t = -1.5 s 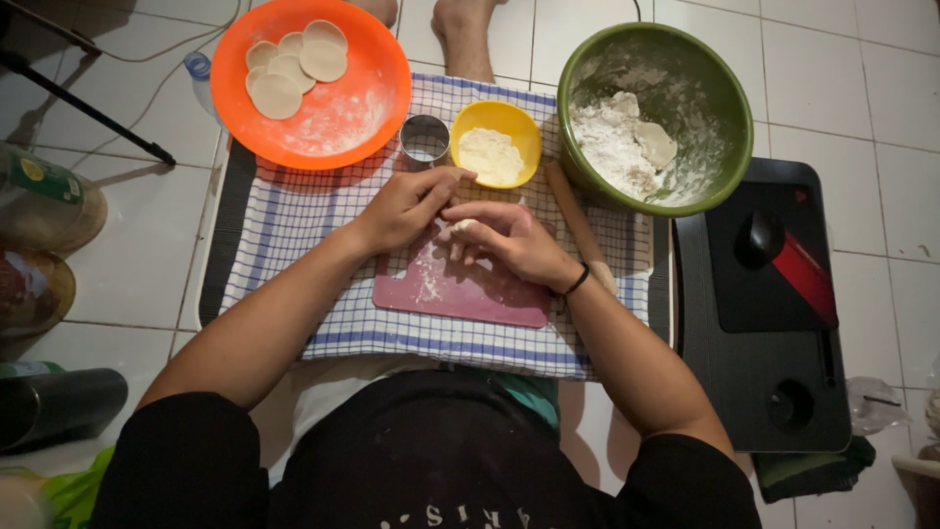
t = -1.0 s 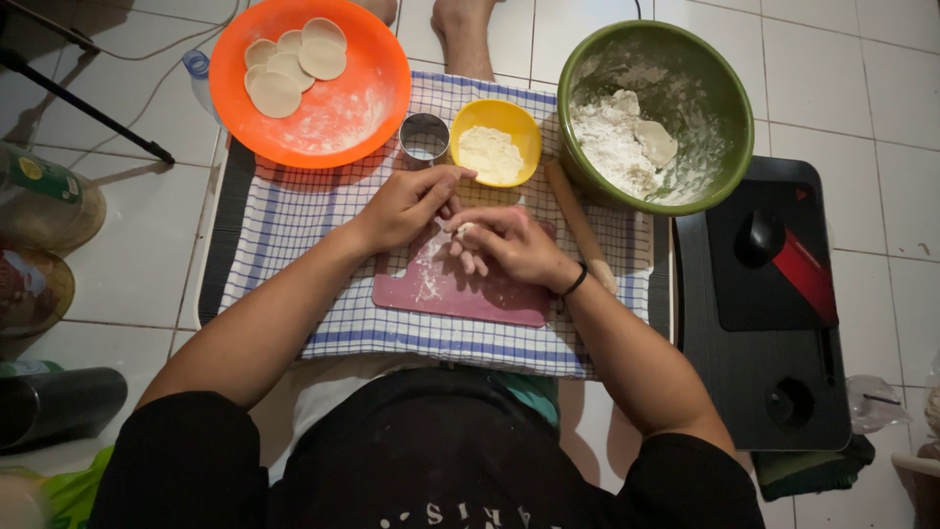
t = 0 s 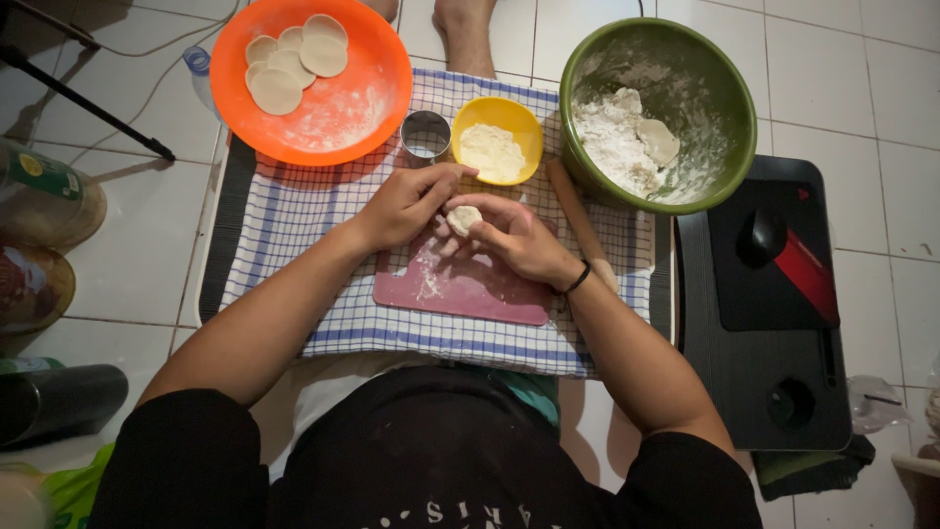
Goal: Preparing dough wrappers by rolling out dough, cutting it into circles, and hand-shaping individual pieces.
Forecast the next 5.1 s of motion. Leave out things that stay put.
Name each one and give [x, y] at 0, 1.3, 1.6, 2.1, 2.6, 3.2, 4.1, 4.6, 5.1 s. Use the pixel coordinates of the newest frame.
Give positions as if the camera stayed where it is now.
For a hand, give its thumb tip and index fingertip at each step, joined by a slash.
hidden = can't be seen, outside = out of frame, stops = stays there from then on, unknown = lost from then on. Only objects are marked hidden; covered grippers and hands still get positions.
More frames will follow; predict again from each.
right hand: [473, 222]/[452, 196] [469, 237]/[453, 201] [464, 230]/[449, 204] [461, 231]/[444, 197] [471, 223]/[460, 226] [457, 239]/[450, 216] [461, 233]/[465, 187] [463, 231]/[455, 195] [463, 233]/[454, 210]

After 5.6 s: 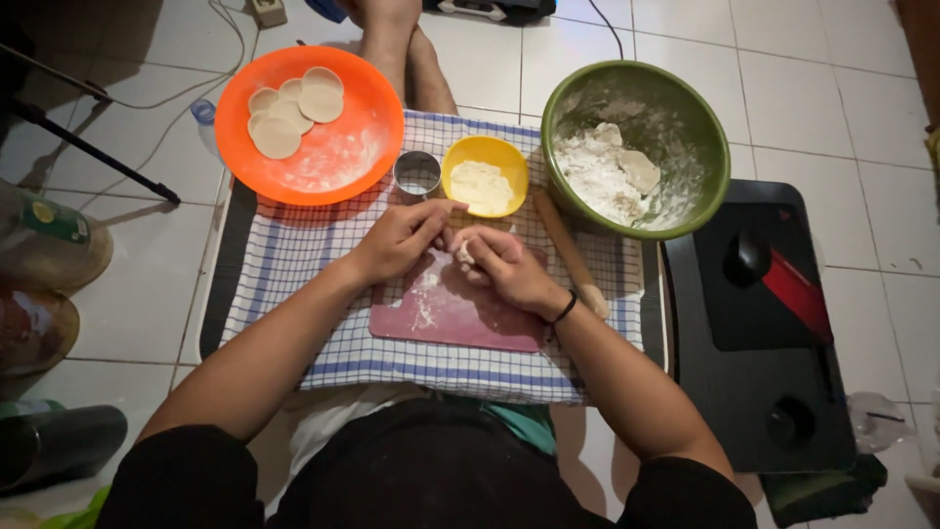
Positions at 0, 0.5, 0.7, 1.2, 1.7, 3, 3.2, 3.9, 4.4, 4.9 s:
small ball of white dough: [464, 253] [458, 249] [459, 254] [471, 243] [477, 238] [481, 181] [475, 178] [473, 159] [467, 256] [464, 271]
right hand: [473, 241]/[452, 249] [465, 245]/[448, 237] [467, 251]/[446, 241] [473, 240]/[452, 230] [494, 209]/[456, 209] [480, 188]/[477, 176] [470, 186]/[469, 175] [483, 160]/[472, 140] [457, 267]/[449, 244] [462, 271]/[451, 271]

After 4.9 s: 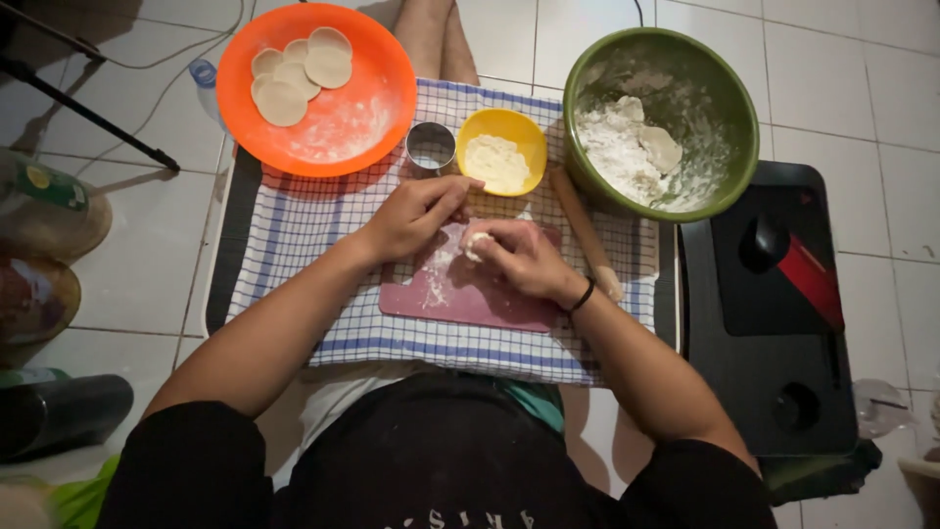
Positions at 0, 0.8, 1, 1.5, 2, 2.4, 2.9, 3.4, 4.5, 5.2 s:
right hand: [476, 245]/[464, 245] [476, 239]/[465, 250] [484, 227]/[458, 231] [474, 258]/[463, 255] [468, 262]/[460, 234] [469, 252]/[461, 238] [471, 250]/[461, 242] [480, 248]/[462, 247] [479, 267]/[470, 265] [481, 253]/[466, 233]

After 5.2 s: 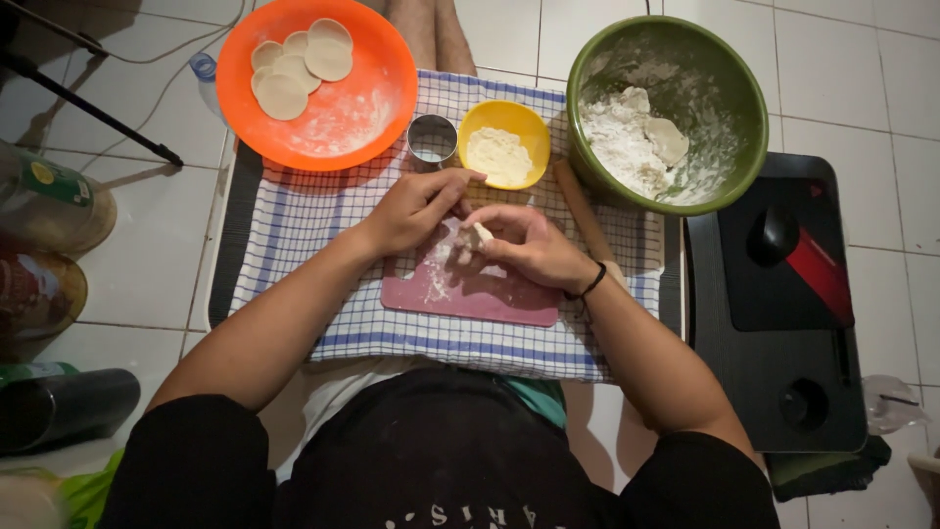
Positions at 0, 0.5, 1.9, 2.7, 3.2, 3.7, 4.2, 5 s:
right hand: [482, 245]/[466, 225] [475, 240]/[463, 243] [478, 235]/[463, 209] [481, 243]/[458, 217] [482, 245]/[465, 227] [477, 252]/[459, 232] [478, 250]/[463, 232] [470, 245]/[457, 208]

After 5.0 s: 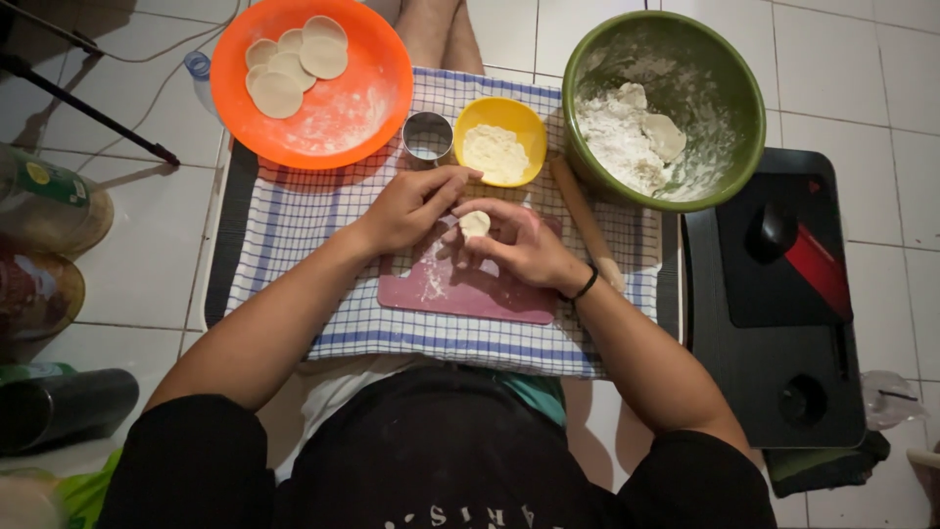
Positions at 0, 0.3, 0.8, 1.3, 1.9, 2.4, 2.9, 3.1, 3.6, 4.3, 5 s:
right hand: [467, 242]/[453, 205] [469, 242]/[456, 238] [457, 266]/[452, 218] [471, 236]/[453, 232] [479, 229]/[452, 207] [468, 238]/[456, 222] [474, 227]/[460, 232] [475, 221]/[457, 210] [475, 222]/[460, 209] [470, 233]/[456, 217] [469, 233]/[450, 204]

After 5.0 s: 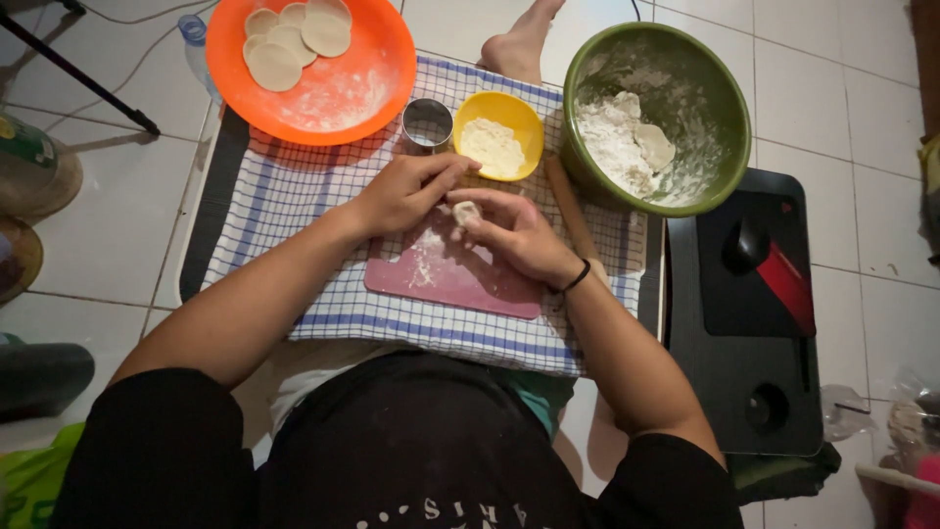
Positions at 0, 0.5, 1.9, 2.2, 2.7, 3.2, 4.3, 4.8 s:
right hand: [467, 225]/[450, 195] [470, 230]/[455, 207] [469, 215]/[450, 198] [465, 230]/[448, 221] [475, 205]/[450, 193] [470, 211]/[451, 200] [478, 214]/[455, 198] [471, 220]/[451, 202]

